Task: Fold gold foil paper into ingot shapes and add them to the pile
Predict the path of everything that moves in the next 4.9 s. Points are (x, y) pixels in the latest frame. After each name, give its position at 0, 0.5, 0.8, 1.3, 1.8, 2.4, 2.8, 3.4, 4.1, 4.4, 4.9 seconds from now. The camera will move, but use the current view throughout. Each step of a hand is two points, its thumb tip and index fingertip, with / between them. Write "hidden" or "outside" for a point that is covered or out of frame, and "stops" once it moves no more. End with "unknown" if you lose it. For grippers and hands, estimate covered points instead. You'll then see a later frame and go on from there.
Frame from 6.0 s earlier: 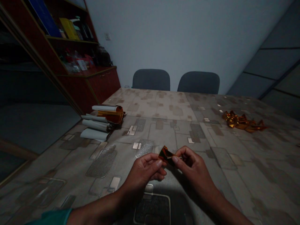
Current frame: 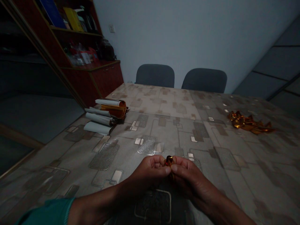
left hand: (171, 169)/(170, 171) (172, 167)/(168, 169) (168, 163)/(168, 167) (171, 167)/(167, 169) (169, 169)/(171, 167) (172, 173)/(166, 174) (170, 169)/(165, 176) (170, 166)/(165, 173) (169, 162)/(166, 152) (168, 161)/(166, 155) (169, 163)/(173, 154)
right hand: (169, 166)/(170, 173) (168, 166)/(167, 171) (172, 160)/(172, 171) (169, 163)/(168, 173) (175, 157)/(181, 172) (172, 169)/(168, 174) (168, 171)/(162, 179) (168, 168)/(168, 175) (174, 159)/(166, 173) (173, 160)/(167, 171) (173, 158)/(172, 174)

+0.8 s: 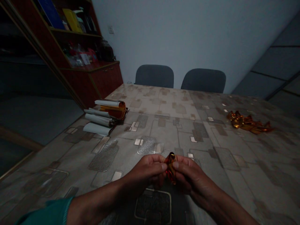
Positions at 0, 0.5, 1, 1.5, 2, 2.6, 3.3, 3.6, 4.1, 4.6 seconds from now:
left hand: (168, 164)/(168, 168) (171, 167)/(167, 170) (169, 169)/(171, 167) (172, 174)/(166, 175) (170, 169)/(165, 176) (170, 167)/(165, 174) (169, 163)/(165, 153) (168, 162)/(166, 156) (169, 164)/(173, 155) (170, 167)/(176, 159)
right hand: (172, 160)/(172, 172) (169, 164)/(168, 173) (175, 157)/(181, 172) (172, 169)/(168, 175) (168, 172)/(162, 179) (168, 168)/(168, 175) (173, 159)/(166, 174) (173, 160)/(167, 171) (172, 159)/(172, 174) (172, 163)/(170, 166)

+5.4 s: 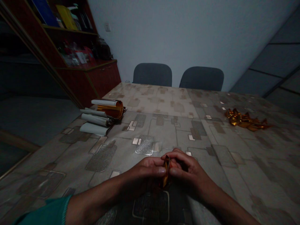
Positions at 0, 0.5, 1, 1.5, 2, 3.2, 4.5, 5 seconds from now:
folded gold foil ingot: (166, 170) (166, 169) (164, 162) (164, 164) (167, 169) (168, 168) (169, 173) (168, 173)
left hand: (168, 170)/(178, 171) (167, 167)/(176, 169) (165, 160)/(169, 157) (167, 162)/(170, 159) (168, 168)/(169, 157) (168, 170)/(173, 168) (168, 172)/(174, 177) (169, 173)/(175, 178)
right hand: (169, 173)/(163, 163) (169, 164)/(165, 160) (171, 165)/(165, 160) (174, 161)/(168, 161) (173, 164)/(176, 172) (174, 168)/(171, 166) (171, 171)/(176, 178) (170, 175)/(175, 182)

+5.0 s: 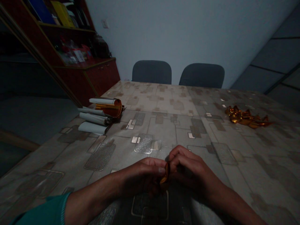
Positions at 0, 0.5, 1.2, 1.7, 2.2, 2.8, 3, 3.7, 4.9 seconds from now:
folded gold foil ingot: (167, 171) (167, 166) (168, 163) (164, 154) (165, 157) (164, 156) (164, 156) (165, 158) (164, 156)
left hand: (168, 171)/(174, 177) (166, 165)/(168, 161) (166, 167)/(167, 156) (165, 162)/(162, 151) (165, 157)/(162, 153) (164, 157)/(161, 153) (165, 158)/(161, 153) (165, 159)/(162, 154) (165, 160)/(168, 160)
right hand: (169, 173)/(174, 180) (167, 172)/(171, 176) (171, 168)/(173, 171) (168, 163)/(167, 155) (171, 162)/(166, 158) (169, 161)/(170, 164) (172, 160)/(174, 164) (168, 162)/(170, 166) (168, 161)/(165, 162)

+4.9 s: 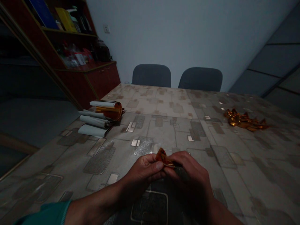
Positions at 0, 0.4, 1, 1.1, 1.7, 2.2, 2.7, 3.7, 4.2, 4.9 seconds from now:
folded gold foil ingot: (164, 159) (164, 159) (164, 159) (164, 159) (164, 159) (166, 158) (163, 161) (165, 166) stops
left hand: (164, 163)/(168, 163) (165, 162)/(171, 163) (163, 160)/(169, 161) (163, 161)/(170, 161) (163, 161)/(169, 161) (162, 159)/(163, 153) (163, 161)/(161, 155) (168, 169)/(165, 161) (167, 166)/(164, 159) (165, 166)/(166, 161)
right hand: (168, 164)/(165, 165) (166, 168)/(161, 167) (167, 168)/(164, 167) (166, 168)/(164, 167) (166, 170)/(165, 167) (168, 166)/(165, 168) (165, 173)/(164, 168) (164, 170)/(167, 165) (167, 160)/(167, 165) (169, 169)/(161, 160)

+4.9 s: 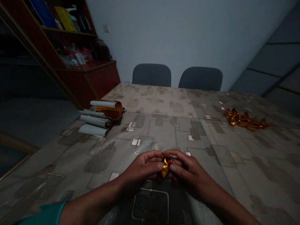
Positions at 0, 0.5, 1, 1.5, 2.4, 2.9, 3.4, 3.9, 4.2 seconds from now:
left hand: (166, 165)/(167, 160) (164, 163)/(166, 160) (165, 162)/(163, 159) (165, 163)/(164, 162) (163, 162)/(167, 156) (163, 160)/(167, 157) (163, 158)/(166, 158) stops
right hand: (169, 168)/(162, 159) (168, 162)/(163, 158) (168, 173)/(166, 171) (168, 171)/(170, 175) (174, 165)/(174, 172) (174, 163)/(174, 170) (172, 164)/(173, 171) (169, 168)/(171, 173) (169, 167)/(172, 173)

